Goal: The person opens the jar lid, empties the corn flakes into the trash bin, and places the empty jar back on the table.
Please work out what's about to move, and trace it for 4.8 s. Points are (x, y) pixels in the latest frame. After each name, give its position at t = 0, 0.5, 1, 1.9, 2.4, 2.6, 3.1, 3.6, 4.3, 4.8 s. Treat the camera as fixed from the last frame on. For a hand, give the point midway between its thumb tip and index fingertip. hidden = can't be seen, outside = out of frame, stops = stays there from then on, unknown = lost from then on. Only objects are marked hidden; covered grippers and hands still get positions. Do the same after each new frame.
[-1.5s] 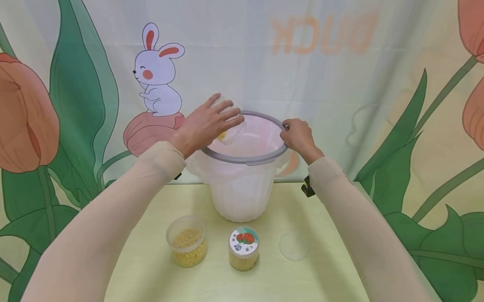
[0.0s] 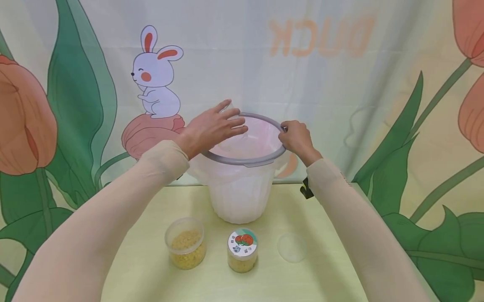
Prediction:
clear plastic jar: (226, 128) (231, 128) (227, 121) (227, 119) (224, 112) (225, 110) (229, 108) (235, 111) (238, 131) (231, 137)
left hand: (228, 134) (233, 136) (230, 128) (223, 121) (220, 110) (221, 109) (222, 111) (225, 118) (226, 135) (220, 141)

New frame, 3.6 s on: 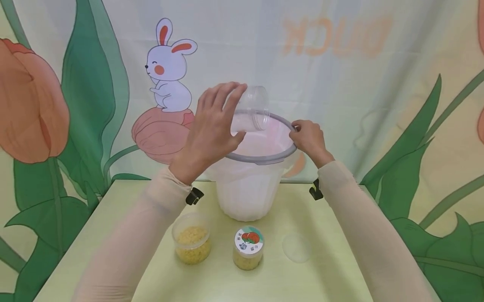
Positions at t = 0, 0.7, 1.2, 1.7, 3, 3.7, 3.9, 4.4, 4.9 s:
clear plastic jar: (249, 108) (251, 128) (244, 134) (241, 141) (251, 193) (259, 215) (263, 222) (278, 241) (285, 258)
left hand: (239, 115) (239, 132) (233, 138) (232, 145) (242, 188) (252, 207) (257, 214) (270, 231) (277, 245)
right hand: (282, 131) (283, 126) (283, 129) (284, 142) (281, 190) (289, 200) (291, 203) (296, 205) (299, 205)

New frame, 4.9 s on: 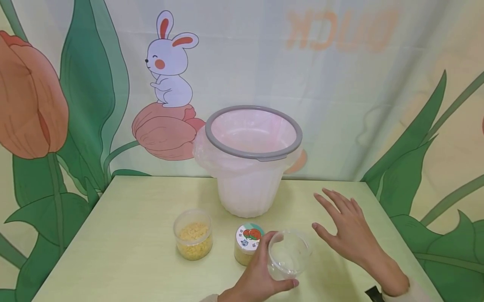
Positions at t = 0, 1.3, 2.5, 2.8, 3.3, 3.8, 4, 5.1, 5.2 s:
clear plastic jar: (287, 256) (292, 256) (296, 239) (297, 233) stops
left hand: (279, 243) (279, 243) (283, 227) (284, 223) (283, 220) (286, 219) (288, 222) (259, 224) (256, 224)
right hand: (301, 203) (305, 208) (308, 213) unknown

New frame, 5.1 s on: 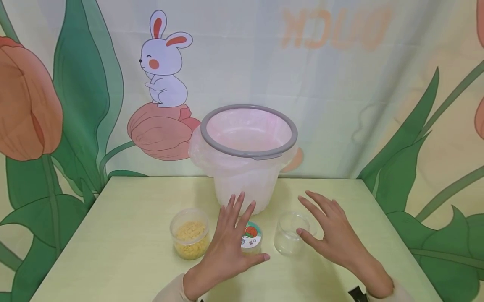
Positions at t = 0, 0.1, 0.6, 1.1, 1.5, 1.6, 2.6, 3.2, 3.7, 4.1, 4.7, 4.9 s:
small clear jar of corn flakes: (250, 249) (250, 249) (250, 249) (250, 249) (250, 249) (250, 249) (243, 247) (242, 236) (239, 228) stops
white jar lid with tomato label: (250, 234) (250, 234) (250, 234) (250, 234) (246, 235) (246, 235) (248, 233) (251, 226) (254, 219) stops
left hand: (255, 222) (252, 223) (241, 227) (232, 232) (229, 234) (229, 235) (225, 235) (227, 232) (229, 225) (233, 220) (239, 214) (240, 212)
right hand: (287, 207) (284, 207) (262, 212) (242, 220) (235, 225) (234, 226) (234, 227) (236, 221) (239, 214) stops

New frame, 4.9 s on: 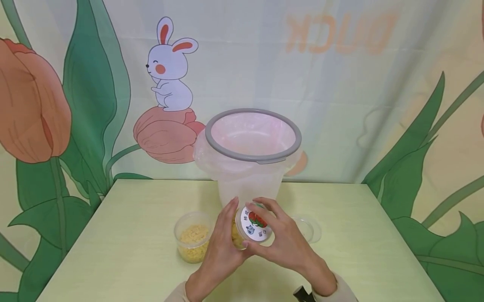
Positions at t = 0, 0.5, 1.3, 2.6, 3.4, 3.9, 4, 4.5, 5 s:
small clear jar of corn flakes: (241, 230) (241, 231) (237, 228) (238, 231) (235, 238) (235, 238) (235, 238) (233, 233) (232, 234)
white jar lid with tomato label: (256, 221) (256, 222) (255, 224) (256, 227) (254, 235) (254, 234) (254, 234) (253, 228) (251, 230)
left hand: (244, 216) (243, 216) (240, 216) (241, 221) (242, 228) (241, 227) (241, 226) (240, 221) (239, 222)
right hand: (240, 216) (240, 214) (238, 209) (239, 218) (243, 237) (240, 225) (241, 218) (235, 212) (235, 223)

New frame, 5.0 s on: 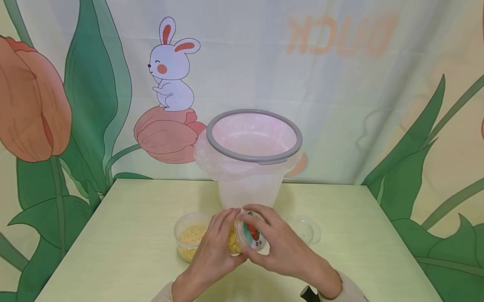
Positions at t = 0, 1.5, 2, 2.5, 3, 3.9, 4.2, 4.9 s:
small clear jar of corn flakes: (233, 235) (236, 234) (234, 233) (232, 234) (231, 233) (233, 231) (229, 227) (223, 222)
white jar lid with tomato label: (253, 231) (255, 229) (254, 228) (252, 230) (252, 230) (264, 231) (267, 237) (265, 253)
left hand: (240, 222) (241, 222) (239, 221) (238, 222) (239, 223) (233, 221) (228, 218) (221, 213)
right hand: (236, 223) (244, 206) (237, 212) (235, 221) (237, 229) (248, 230) (250, 233) (247, 247)

